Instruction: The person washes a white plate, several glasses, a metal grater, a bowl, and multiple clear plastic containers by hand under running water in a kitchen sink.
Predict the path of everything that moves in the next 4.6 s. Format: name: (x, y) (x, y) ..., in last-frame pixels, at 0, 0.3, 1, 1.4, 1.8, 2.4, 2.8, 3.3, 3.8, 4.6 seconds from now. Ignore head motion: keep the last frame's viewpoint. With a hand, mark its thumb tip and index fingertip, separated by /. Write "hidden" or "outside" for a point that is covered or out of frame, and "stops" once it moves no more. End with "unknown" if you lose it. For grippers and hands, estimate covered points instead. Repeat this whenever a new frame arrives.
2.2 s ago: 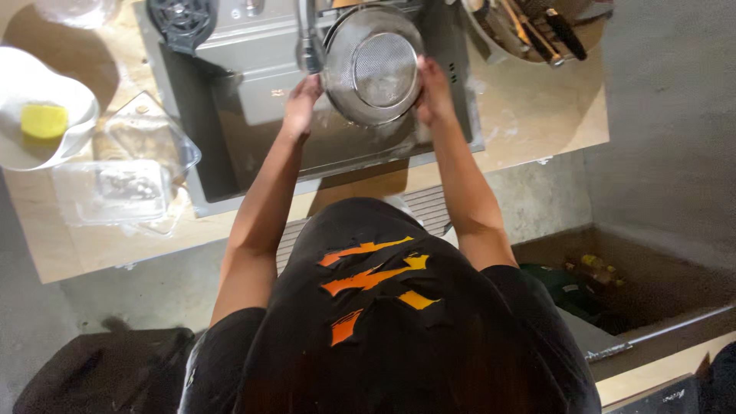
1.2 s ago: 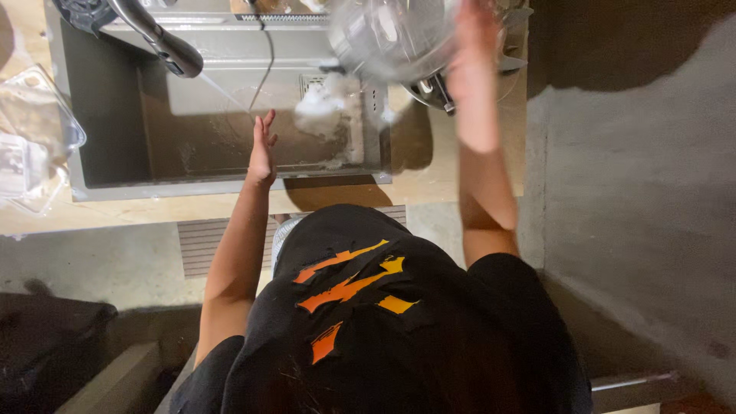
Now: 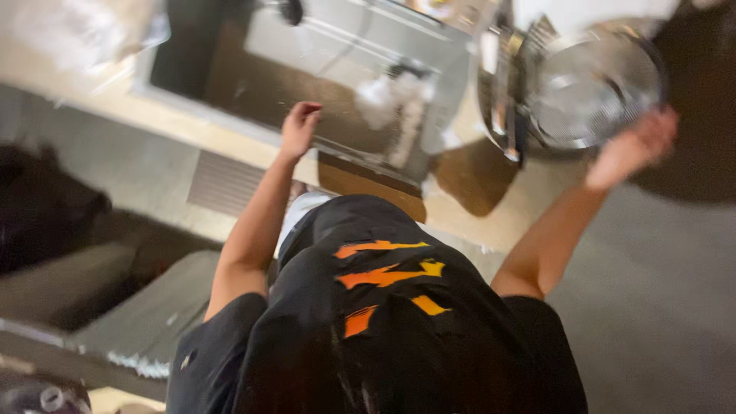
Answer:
metal mesh strainer: (595, 90) (517, 99) stops
clear plastic container: (71, 25) (71, 25) (67, 34) (71, 42) (210, 50) (304, 74) (283, 62) (299, 50) (331, 72) (334, 63)
left hand: (315, 114)/(317, 107) (246, 97)/(246, 90) (65, 69)/(45, 71) (47, 73)/(18, 61) (166, 61)/(166, 59) (281, 32)/(284, 27) (264, 42)/(259, 20) (255, 30)/(252, 23) (265, 25)/(292, 50) (294, 63)/(293, 49)
right hand: (657, 116)/(671, 107) (528, 80)/(533, 78) (312, 36)/(311, 45) (311, 34)/(308, 39) (279, 44)/(278, 33) (321, 74)/(321, 81) (300, 68)/(297, 69) (315, 56)/(306, 63) (354, 96)/(352, 94) (356, 76)/(371, 56)

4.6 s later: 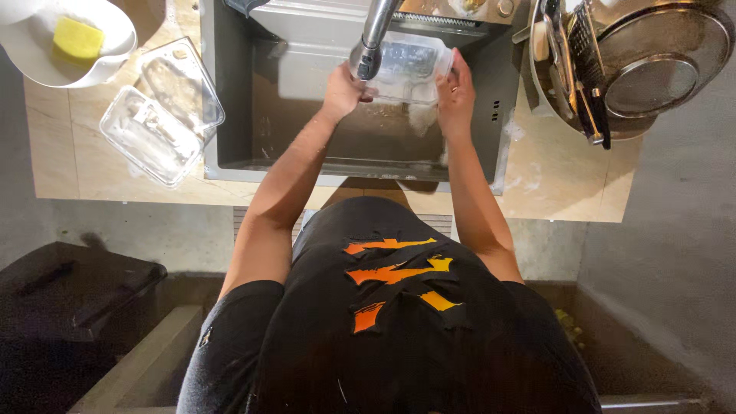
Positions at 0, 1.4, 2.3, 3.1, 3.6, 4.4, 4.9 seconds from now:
clear plastic container: (403, 69) (346, 89) (343, 84) (503, 59) hidden hidden hidden
clear plastic container: (151, 135) (151, 135) (192, 79) (347, 90) (339, 85) (354, 90) (351, 94)
left hand: (372, 80)/(367, 67) (274, 124)/(268, 108) (215, 98)/(215, 94) (358, 75)/(355, 71) (363, 76)/(361, 69) (334, 74)/(338, 64) (304, 66)/(315, 73)
right hand: (440, 79)/(454, 54) (383, 89)/(386, 69) (382, 81)/(382, 60) (494, 106)/(519, 67) unknown

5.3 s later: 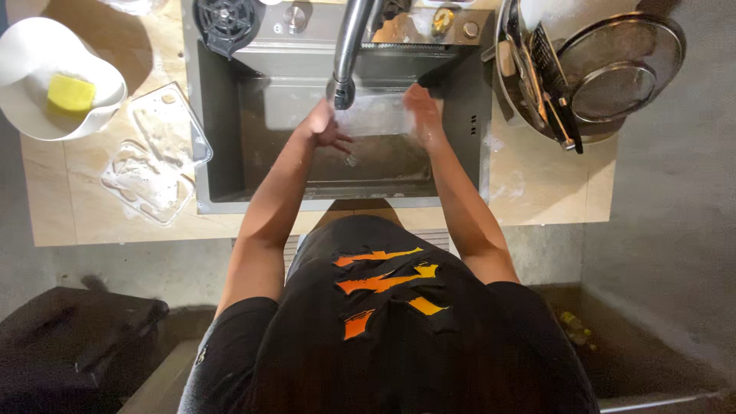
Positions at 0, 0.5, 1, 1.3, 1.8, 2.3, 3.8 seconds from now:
clear plastic container: (374, 115) (375, 101) (340, 116) (371, 105) (325, 114) (331, 126) (356, 133)
left hand: (331, 89)/(349, 104) (343, 91)/(340, 54) (310, 117)/(309, 115) (340, 113)/(330, 104) (293, 116)/(295, 130) (298, 128)/(299, 144) (326, 107)/(334, 102)
right hand: (412, 99)/(410, 105) (401, 101)/(401, 89) (370, 105)/(371, 86) (399, 102)/(396, 95) (359, 110)/(355, 99) (363, 119)/(362, 103) (364, 180)/(368, 128)

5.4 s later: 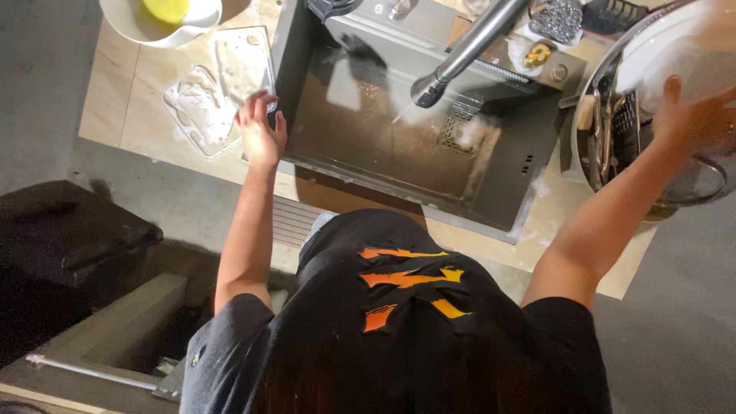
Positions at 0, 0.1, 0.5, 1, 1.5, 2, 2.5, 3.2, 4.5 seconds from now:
clear plastic lid: (245, 69) (241, 68) (292, 74) (406, 126) (411, 105) (433, 125) (419, 121) (399, 119) (582, 164)
left hand: (280, 116)/(273, 97) (276, 116)/(254, 87) (299, 108)/(295, 86) (393, 103)/(398, 95) (378, 88)/(387, 86) (397, 81)/(403, 90) (399, 102)/(405, 83) (368, 105)/(371, 110) (235, 137)/(192, 101)
right hand: (677, 78)/outside (661, 94)/(735, 71) (407, 94)/(405, 99) (408, 99)/(396, 96) (451, 123)/(444, 121) (475, 133)/(471, 126) (443, 136)/(456, 121) (432, 122)/(434, 110) (624, 183)/(631, 167)

